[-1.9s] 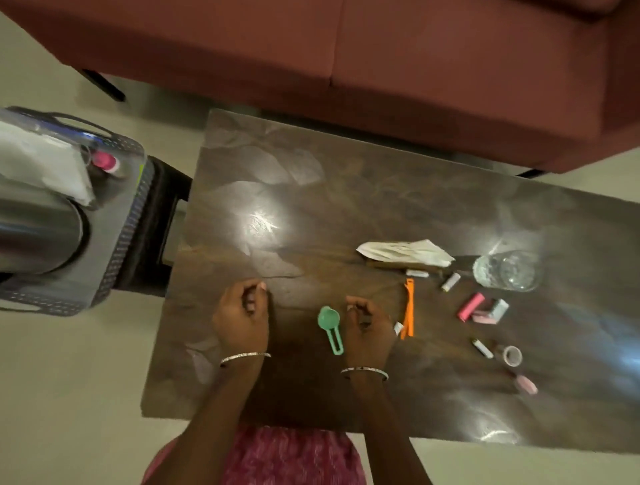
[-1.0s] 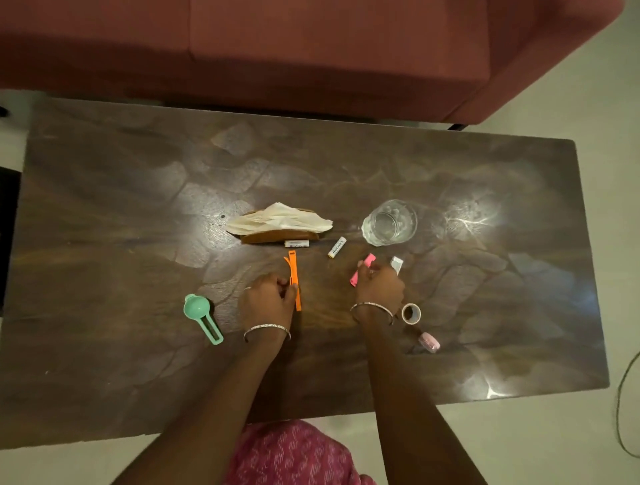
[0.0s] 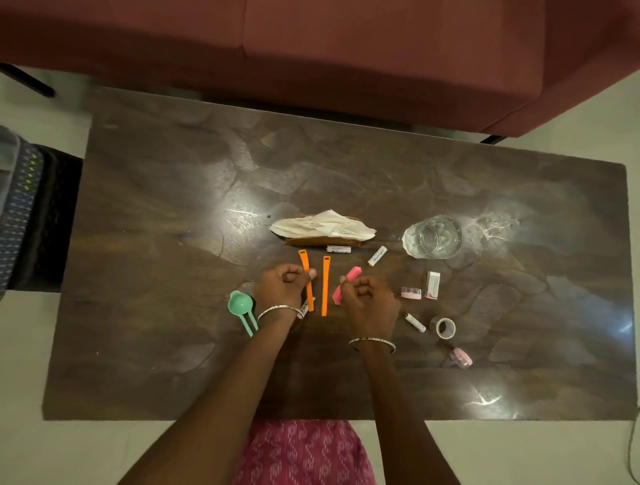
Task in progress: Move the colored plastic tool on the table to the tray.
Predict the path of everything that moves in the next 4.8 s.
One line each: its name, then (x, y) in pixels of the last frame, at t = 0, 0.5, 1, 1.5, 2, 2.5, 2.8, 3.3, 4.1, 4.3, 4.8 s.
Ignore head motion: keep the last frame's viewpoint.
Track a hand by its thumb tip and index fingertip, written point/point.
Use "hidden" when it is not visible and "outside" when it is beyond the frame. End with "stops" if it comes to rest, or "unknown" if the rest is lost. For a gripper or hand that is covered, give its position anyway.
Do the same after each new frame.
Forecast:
orange bag clip: (307, 280) (148, 268) outside outside outside outside (10, 210) (16, 223) stops
pink bag clip: (346, 284) (216, 266) (39, 213) outside (23, 175) (14, 172) stops
mint green measuring scoop: (243, 310) (243, 310) (243, 310) (243, 310) (243, 310) (243, 310) (243, 310) (243, 310) (243, 310) (247, 313) (222, 304)
left hand: (316, 271)/(307, 273) (145, 261)/(145, 256) outside outside outside outside outside/(0, 210) outside (242, 315)/(230, 317) (257, 312)/(244, 324) (229, 312)/(227, 320)
right hand: (343, 277)/(348, 288) (201, 265)/(224, 240) (28, 211)/(45, 215) outside outside/(9, 137) outside (8, 199)/(5, 196) (74, 227)/(63, 223) (314, 299)/(313, 298) (325, 281)/(334, 285) (311, 283)/(314, 289)

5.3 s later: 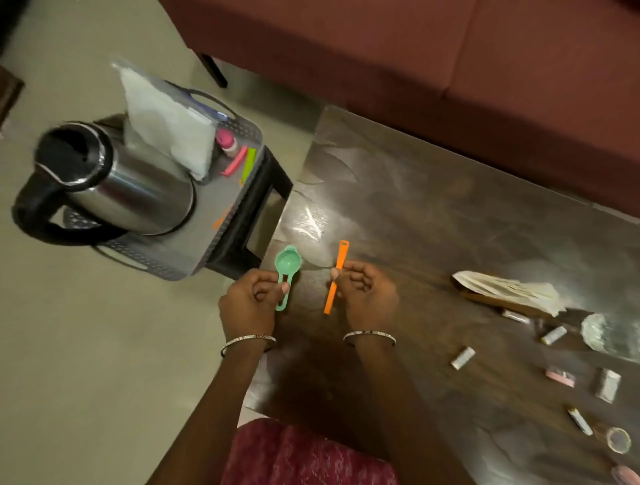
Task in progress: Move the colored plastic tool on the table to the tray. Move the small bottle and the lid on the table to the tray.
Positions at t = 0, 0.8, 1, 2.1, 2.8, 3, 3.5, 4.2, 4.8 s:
orange bag clip: (336, 277) (226, 198) stops
mint green measuring scoop: (286, 272) (190, 203) (197, 201) (219, 197) stops
small tape roll: (617, 440) (617, 440) (617, 440) (617, 440) (617, 440) (617, 440) (617, 440) (617, 440) (636, 437)
left hand: (286, 285)/(279, 280) (183, 211)/(182, 209) (190, 210)/(189, 206) (215, 208)/(213, 203) (313, 261)/(319, 255) (387, 300)/(394, 296) (490, 369)/(496, 363) (565, 398)/(570, 366) (568, 394)/(571, 368)
right hand: (333, 273)/(341, 267) (226, 179)/(231, 185) (219, 178)/(236, 187) (280, 212)/(275, 214) (368, 273)/(367, 278) (423, 306)/(420, 311) (548, 390)/(550, 393) (623, 437)/outside (622, 430)/outside

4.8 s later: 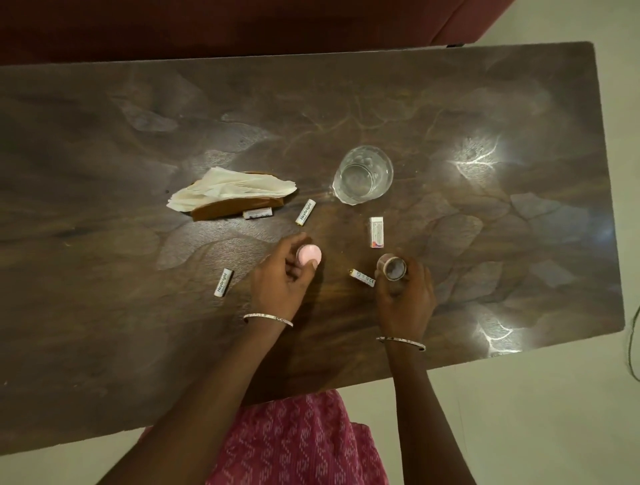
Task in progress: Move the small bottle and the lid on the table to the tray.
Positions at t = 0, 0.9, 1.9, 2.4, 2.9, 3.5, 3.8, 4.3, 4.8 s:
small jar with pink lid: (309, 256) outside outside outside outside outside outside stops
small tape roll: (394, 268) (41, 301) outside outside stops
left hand: (314, 263)/(308, 237) (5, 347)/outside outside outside outside outside outside outside (180, 318)/(185, 310)
right hand: (380, 269)/(396, 261) (36, 317)/(30, 283) outside outside outside outside outside outside (252, 311)/(250, 312)

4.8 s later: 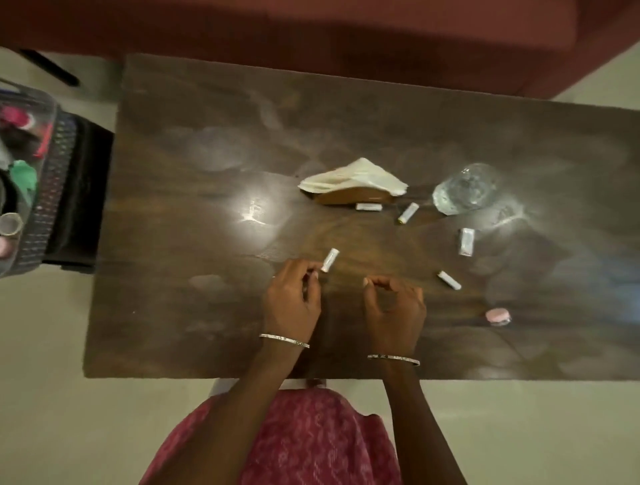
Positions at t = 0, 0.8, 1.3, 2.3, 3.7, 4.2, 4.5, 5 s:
small jar with pink lid: (498, 317) (498, 316) (493, 302) (321, 264) outside (4, 257) stops
small white rectangular eraser: (466, 242) (466, 242) (466, 242) (273, 271) outside outside (12, 233) (12, 230)
left hand: (311, 275)/(318, 268) (428, 285)/(433, 278) (469, 255)/(470, 217) (286, 290)/(273, 250) outside outside (7, 248)/(13, 211) (33, 245)/(35, 212)
right hand: (368, 283)/(367, 282) (482, 313)/(498, 302) (476, 304)/(499, 291) (328, 257)/(325, 252) outside (3, 231)/outside (44, 210)/(29, 207) (63, 217)/(45, 215)

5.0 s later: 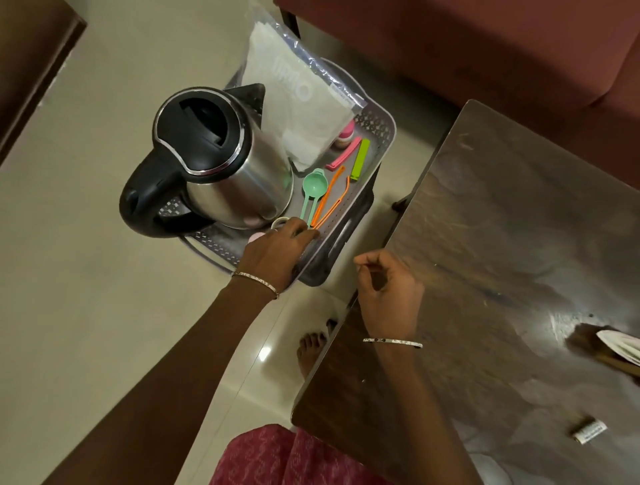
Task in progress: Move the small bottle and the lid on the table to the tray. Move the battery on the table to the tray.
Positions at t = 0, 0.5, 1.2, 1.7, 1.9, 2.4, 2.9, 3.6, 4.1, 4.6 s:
white battery: (590, 431) (590, 431) (590, 431) (596, 434) (607, 431) (574, 427) (425, 369) (228, 259) (212, 252) (243, 245)
white battery: outside outside outside outside outside (626, 420) (464, 363) (280, 252) (243, 242) (270, 236)
left hand: (296, 261)/(315, 230) (365, 284)/(377, 269) (623, 429)/(639, 426) (605, 440)/(604, 433) (620, 435)/(618, 431) (587, 422)/(578, 412) (434, 384)/(423, 361) (236, 260)/(222, 254) (215, 254)/(207, 239) (238, 251)/(243, 248)
right hand: (365, 266)/(357, 261) (426, 309)/(424, 303) outside outside outside (636, 427)/(628, 428) (458, 372)/(464, 360) (279, 258)/(282, 244) (244, 243)/(240, 243) (275, 244)/(269, 236)

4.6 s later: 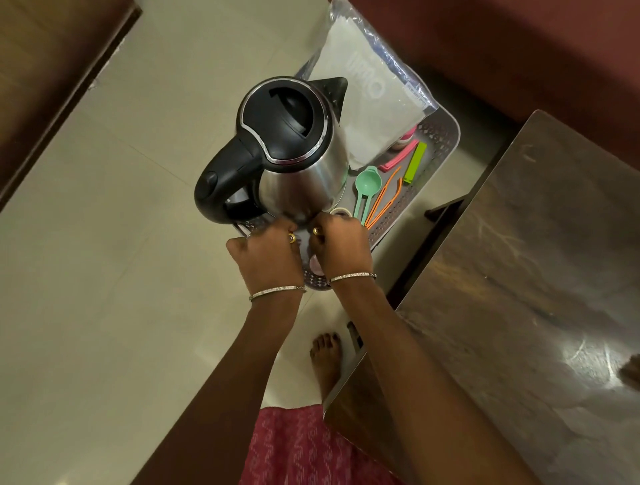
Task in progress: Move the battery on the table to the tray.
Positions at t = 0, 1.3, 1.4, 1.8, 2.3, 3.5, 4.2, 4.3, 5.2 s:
white battery: hidden hidden hidden hidden hidden outside outside outside (502, 395)
white battery: hidden hidden hidden hidden hidden outside outside outside (556, 415)
left hand: (289, 244)/(293, 241) (288, 255)/(291, 244) (289, 257)/(293, 245) (282, 253)/(287, 242) (391, 305)/(407, 292) outside outside outside (525, 409)/(510, 396)
right hand: (322, 241)/(317, 231) (310, 235)/(309, 231) (312, 235)/(311, 232) (315, 240)/(322, 229) (439, 312)/(437, 311) outside outside outside (555, 413)/(569, 415)

